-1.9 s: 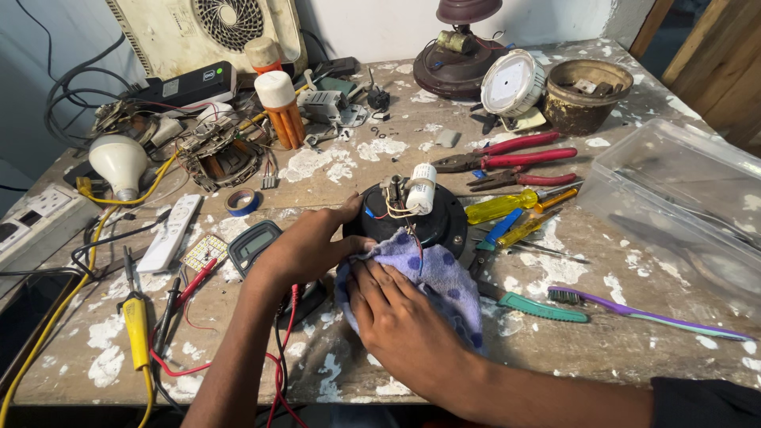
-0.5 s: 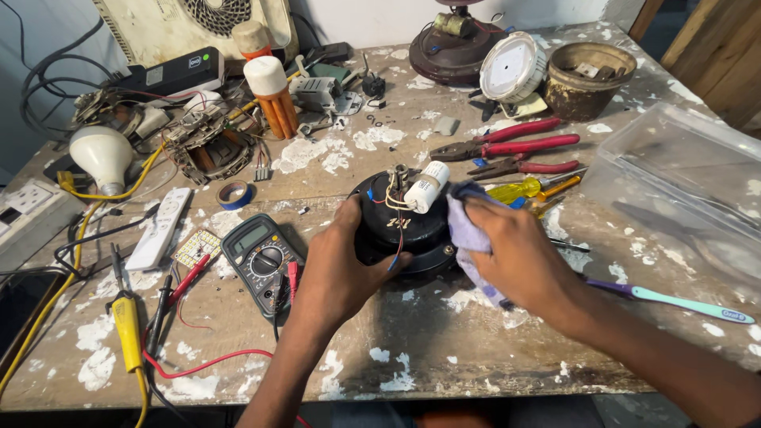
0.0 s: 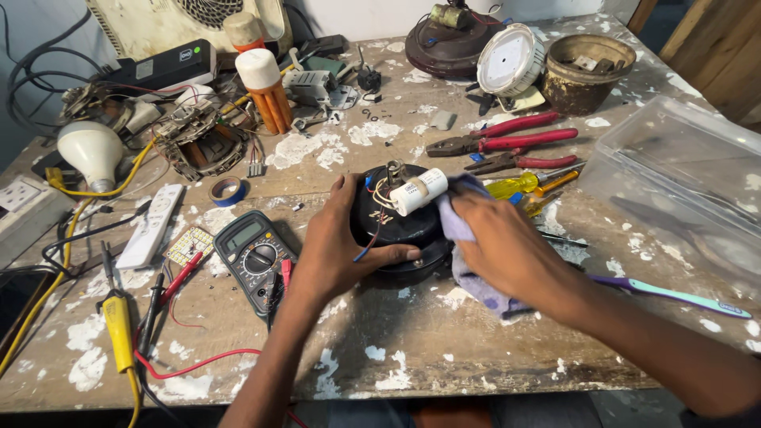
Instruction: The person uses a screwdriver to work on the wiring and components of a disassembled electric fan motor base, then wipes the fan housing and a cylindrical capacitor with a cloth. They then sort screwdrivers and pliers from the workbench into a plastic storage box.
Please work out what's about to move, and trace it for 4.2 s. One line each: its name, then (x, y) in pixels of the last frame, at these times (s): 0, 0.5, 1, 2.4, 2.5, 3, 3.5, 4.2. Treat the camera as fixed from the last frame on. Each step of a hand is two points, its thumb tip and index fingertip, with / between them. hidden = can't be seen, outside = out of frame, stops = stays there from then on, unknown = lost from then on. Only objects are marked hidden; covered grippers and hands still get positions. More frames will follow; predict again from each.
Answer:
black fan motor with capacitor: (400, 226) (388, 221) (387, 224) (386, 218) (387, 218) (386, 225) (386, 228) (393, 230)
purple polka-dot cloth: (473, 247) (469, 238) (446, 233) (454, 233) (452, 234) (464, 250) (464, 258) (459, 253)
left hand: (412, 258)/(361, 183) (395, 260)/(360, 174) (394, 267)/(364, 171) (426, 233)/(360, 181) (420, 224)/(359, 180) (441, 266)/(391, 201) (437, 279)/(380, 206) (430, 280)/(366, 203)
right hand: (469, 236)/(457, 209) (440, 273)/(415, 234) (446, 293)/(412, 237) (461, 298)/(429, 232) (464, 295)/(436, 233) (445, 217)/(424, 173) (465, 262)/(440, 212) (451, 227)/(426, 180)

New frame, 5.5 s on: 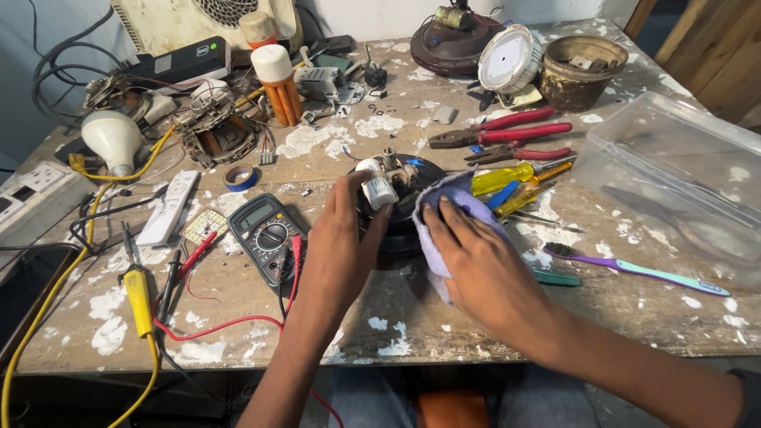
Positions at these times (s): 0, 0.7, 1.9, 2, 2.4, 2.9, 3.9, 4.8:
purple polka-dot cloth: (458, 224) (460, 217) (470, 232) (465, 227) (460, 235) (476, 241) (464, 233) (472, 247)
left hand: (387, 207)/(364, 174) (398, 201)/(363, 171) (400, 203)/(366, 156) (402, 204)/(364, 153) (415, 230)/(361, 152) (410, 230)/(363, 157) (387, 236)/(360, 149) (416, 234)/(363, 148)
right hand: (448, 278)/(434, 209) (444, 273)/(435, 201) (448, 268)/(428, 216) (449, 265)/(444, 203) (458, 214)/(442, 154) (453, 290)/(430, 231) (452, 205)/(434, 153) (441, 294)/(417, 244)

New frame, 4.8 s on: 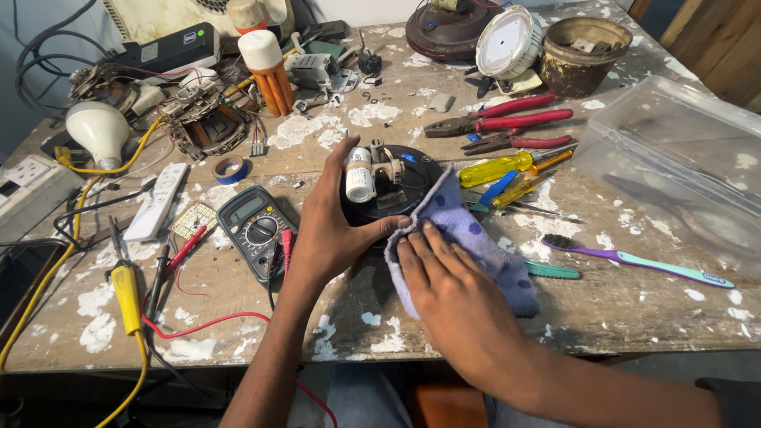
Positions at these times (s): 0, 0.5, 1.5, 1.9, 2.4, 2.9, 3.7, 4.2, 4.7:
black fan motor with capacitor: (390, 196) (390, 200) (388, 194) (384, 186) (376, 187) (399, 187) (439, 201) (461, 191) (439, 215)
purple polka-dot cloth: (466, 240) (460, 251) (483, 213) (477, 210) (447, 219) (481, 209) (494, 225) (495, 264) (494, 214)
left hand: (407, 227)/(350, 138) (406, 227)/(351, 138) (380, 128)/(386, 138) (349, 120)/(368, 128) (327, 137)/(348, 141) (298, 165)/(330, 165) (324, 203)/(356, 181) (351, 178)/(391, 159) (363, 185)/(392, 190)
right hand: (434, 289)/(409, 238) (443, 279)/(449, 236) (498, 162)/(480, 165) (497, 163)/(483, 160) (454, 181)/(437, 177) (496, 189)/(483, 177) (486, 172)/(450, 179) (503, 180)/(462, 181) (507, 157)/(475, 162)

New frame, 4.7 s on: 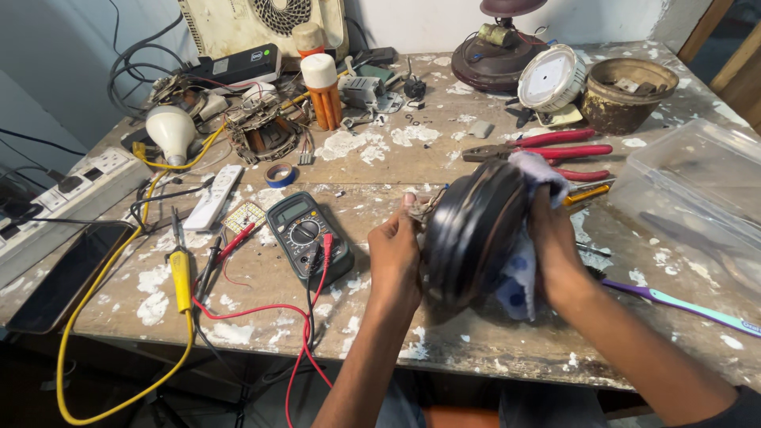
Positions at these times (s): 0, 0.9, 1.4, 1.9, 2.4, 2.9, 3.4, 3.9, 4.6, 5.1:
black fan motor with capacitor: (473, 233) (442, 231) (426, 227) (424, 217) (420, 206) (425, 205) (430, 201) (424, 191) (414, 187) (405, 183)
purple polka-dot cloth: (526, 238) (496, 239) (497, 226) (461, 236) (451, 219) (437, 205) (444, 213) (439, 203) (424, 195) (419, 177)
left hand: (406, 198)/(431, 206) (375, 187)/(414, 184) (403, 195)/(397, 187) (395, 190)/(399, 184) (390, 175)/(395, 173) (397, 167)/(404, 172) (404, 159)/(414, 167) (385, 142)/(404, 156) (372, 137)/(392, 153) (363, 134)/(386, 148)
right hand: (543, 185)/(512, 187) (508, 172)/(488, 178) (498, 198)/(505, 164) (455, 257)/(426, 221) (452, 254)/(412, 213) (444, 250)/(402, 212) (445, 258)/(403, 225) (463, 245)/(420, 197) (444, 239)/(400, 190) (424, 191)/(400, 150)

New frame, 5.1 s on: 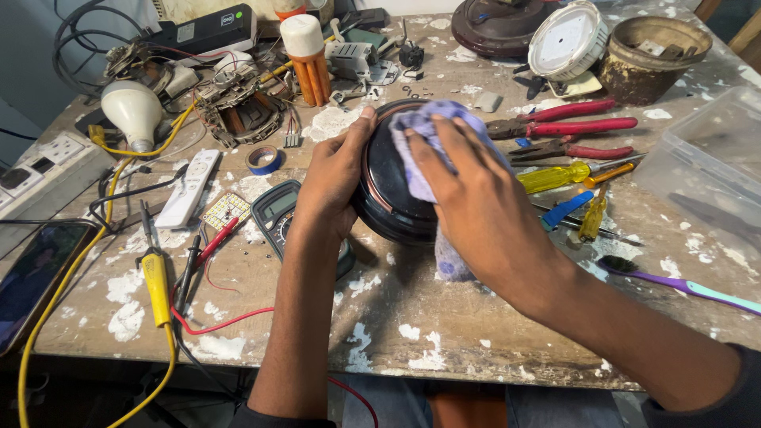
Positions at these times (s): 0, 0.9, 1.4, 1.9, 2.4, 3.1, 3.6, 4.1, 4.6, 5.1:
black fan motor with capacitor: (416, 171) (425, 175) (423, 170) (410, 166) (416, 175) (442, 190) (460, 189) (450, 195) (445, 192) (446, 188)
purple polka-dot cloth: (440, 166) (444, 185) (464, 186) (455, 176) (445, 146) (489, 198) (473, 225) (466, 178) (475, 186) (478, 186)
left hand: (366, 113)/(392, 129) (375, 112)/(398, 133) (379, 107)/(401, 126) (356, 111)/(382, 130) (370, 114)/(396, 126) (429, 119)/(436, 138) (443, 125)/(431, 164) (403, 141)/(399, 151) (349, 202)/(339, 176) (128, 258)/(83, 267)
right hand: (445, 183)/(416, 134) (461, 236)/(405, 183) (472, 214)/(432, 154) (473, 221)/(427, 164) (426, 178)/(382, 142) (496, 188)/(475, 123) (485, 304)/(443, 251) (450, 210)/(438, 147) (455, 221)/(465, 155) (455, 222)/(469, 158)

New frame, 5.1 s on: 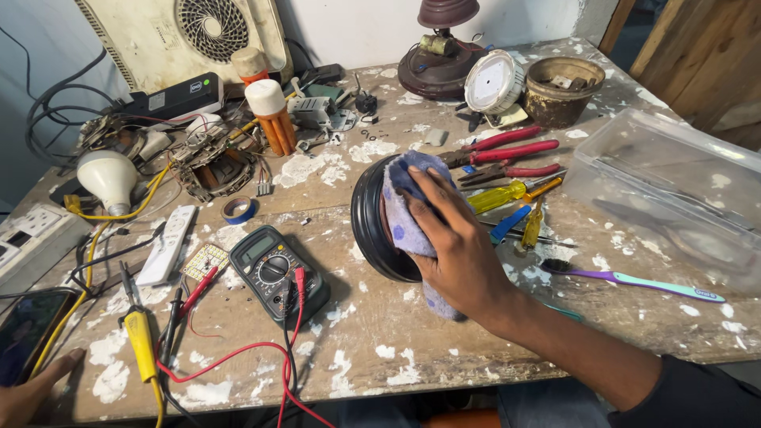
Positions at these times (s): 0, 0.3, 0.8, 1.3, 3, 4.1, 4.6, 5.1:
black fan motor with capacitor: (395, 219) (396, 218) (400, 218) (402, 216) (406, 193) stops
purple polka-dot cloth: (419, 214) (412, 219) (405, 222) (402, 219) (366, 273) stops
black smartphone: (31, 333) (9, 342) outside outside outside (6, 319) outside outside
left hand: (115, 316)/(69, 332) (75, 329)/outside (38, 329)/outside (41, 343)/outside (55, 351)/outside (111, 336)/(90, 310) (31, 314)/(63, 298) (5, 369)/outside
right hand: (404, 246)/(406, 193) (403, 244)/(400, 195) (394, 238)/(390, 187) (390, 231)/(389, 187) (9, 398)/(0, 337) outside/(22, 290) (13, 296)/(51, 283) outside/(15, 327)

